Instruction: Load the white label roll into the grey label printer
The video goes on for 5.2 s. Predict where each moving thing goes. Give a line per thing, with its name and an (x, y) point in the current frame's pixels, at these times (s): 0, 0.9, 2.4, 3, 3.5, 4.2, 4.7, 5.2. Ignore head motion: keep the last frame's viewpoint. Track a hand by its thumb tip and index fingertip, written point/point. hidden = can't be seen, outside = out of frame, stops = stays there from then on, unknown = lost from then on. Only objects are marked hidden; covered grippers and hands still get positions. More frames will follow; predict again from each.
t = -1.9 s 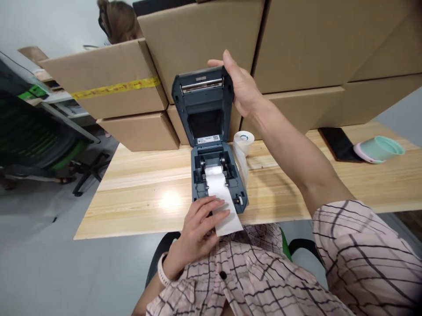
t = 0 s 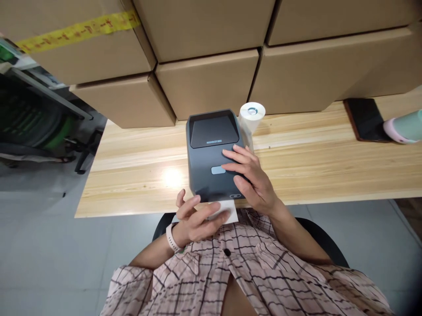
large white label roll: (251, 117) (251, 117) (251, 117) (251, 117) (249, 117) (211, 140) (212, 148) (210, 146)
small white paper roll: hidden hidden (212, 157) (282, 136) (274, 142) stops
left hand: (220, 213)/(223, 220) (174, 204)/(191, 201) (196, 156)/(184, 129) (196, 154)/(191, 135) (197, 155)/(190, 132) (197, 154)/(181, 129) (195, 156)/(182, 129) (195, 156)/(190, 131)
right hand: (235, 176)/(219, 168) (235, 212)/(241, 171) (216, 159)/(200, 156) (276, 143)/(278, 126) (259, 129)/(253, 102) (218, 158)/(209, 137) (207, 162)/(208, 146) (232, 213)/(211, 188)

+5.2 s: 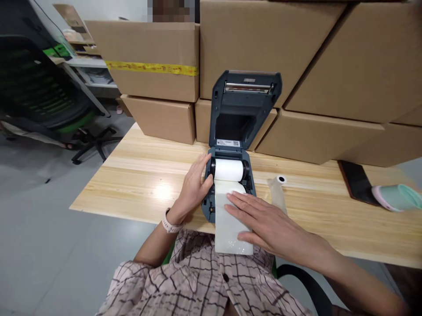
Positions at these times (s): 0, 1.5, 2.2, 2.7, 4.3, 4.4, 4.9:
grey label printer with hinged lid: (233, 151) (238, 175) (232, 180) stops
left hand: (213, 175)/(214, 153) (187, 231)/(205, 232) (217, 196)/(205, 168) (222, 233)/(211, 252) (216, 220)/(202, 186) (215, 219)/(202, 186) (212, 217)/(206, 184)
right hand: (239, 239)/(223, 209) (284, 211)/(245, 174) (241, 227)/(242, 198) (249, 227)/(248, 198) (269, 226)/(261, 190) (267, 232)/(261, 191) (266, 247)/(254, 193)

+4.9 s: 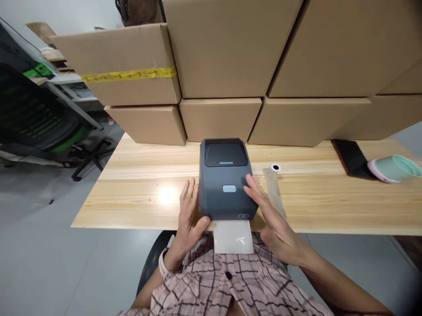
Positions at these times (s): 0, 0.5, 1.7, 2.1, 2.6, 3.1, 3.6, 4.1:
grey label printer with hinged lid: (227, 179) (227, 178) (223, 147) stops
large white label roll: hidden hidden (222, 167) (221, 169) (265, 137) (254, 145) stops
small white paper roll: (276, 169) (276, 169) (276, 169) (276, 169) (276, 169) (276, 169) (263, 169) (221, 176)
right hand: (262, 239)/(245, 187) (257, 207)/(252, 181) (227, 147)/(229, 111) (227, 179)/(202, 150) (258, 146)/(262, 110) (280, 160)/(270, 144) (263, 179)/(244, 169) (220, 181)/(213, 173)

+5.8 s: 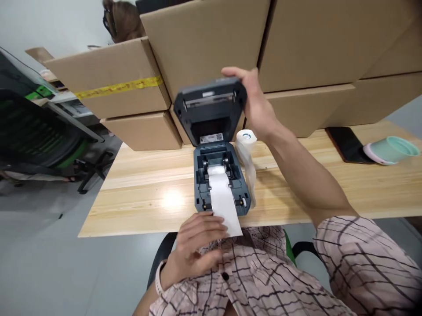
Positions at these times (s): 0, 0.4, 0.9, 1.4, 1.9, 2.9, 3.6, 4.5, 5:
grey label printer with hinged lid: (216, 151) (218, 176) (216, 147) stops
large white label roll: (245, 142) (245, 142) (245, 142) (245, 142) (245, 142) (245, 142) (245, 142) (244, 142) (231, 140)
small white paper roll: (216, 170) (216, 170) (216, 170) (216, 170) (216, 170) (216, 170) (214, 174) (267, 157) (267, 157)
left hand: (222, 253)/(230, 233) (203, 190)/(186, 167) (199, 202)/(187, 179) (220, 225)/(227, 230) (181, 215)/(182, 202) (208, 171)/(195, 151) (201, 175)/(190, 149) (201, 173)/(194, 150) (201, 175)/(194, 149)
right hand: (270, 70)/(221, 71) (243, 202)/(226, 188) (244, 196)/(224, 185) (242, 200)/(222, 185) (227, 214)/(220, 188) (215, 152)/(208, 155) (221, 177)/(204, 173) (248, 150)/(240, 132) (230, 154)/(219, 137)

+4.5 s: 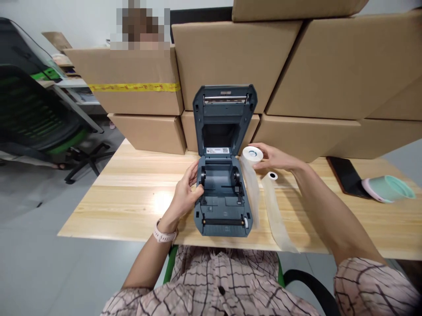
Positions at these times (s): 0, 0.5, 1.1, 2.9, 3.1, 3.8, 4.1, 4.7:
grey label printer with hinged lid: (223, 161) (223, 161) (223, 161) hidden (226, 194) (224, 192) stops
large white label roll: (251, 159) (243, 158) (217, 181) (221, 180) stops
left hand: (205, 185)/(201, 159) (204, 186)/(201, 159) (203, 188)/(198, 157) (199, 266)/(211, 254) (196, 219)/(180, 182) (214, 214)/(191, 182) (202, 238)/(198, 260) (200, 236)/(195, 259)
right hand: (253, 168)/(247, 148) (242, 172)/(229, 152) (210, 192)/(209, 177) unknown

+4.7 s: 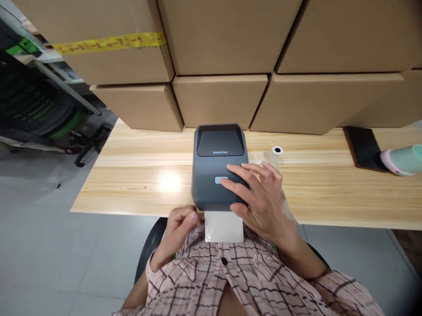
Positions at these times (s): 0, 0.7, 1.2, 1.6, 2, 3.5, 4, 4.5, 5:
grey label printer with hinged lid: (220, 168) (220, 168) (223, 153) (220, 134) stops
large white label roll: (218, 156) (218, 156) (218, 156) (218, 156) (216, 153) (255, 132) stops
small white paper roll: (277, 152) (277, 152) (277, 152) (277, 152) (277, 152) (277, 152) (248, 152) (217, 164) (219, 159)
left hand: (197, 210)/(193, 230) (199, 211)/(189, 180) (176, 158)/(180, 137) (207, 159)/(197, 135) (200, 164)/(195, 137) stops
right hand: (227, 206)/(219, 182) (251, 211)/(250, 173) (266, 164)/(270, 103) (250, 46)/(260, 1) (213, 154)/(197, 124) (283, 141)/(276, 126) (248, 164)/(235, 152) (214, 166)/(214, 162) (240, 244)/(217, 190)

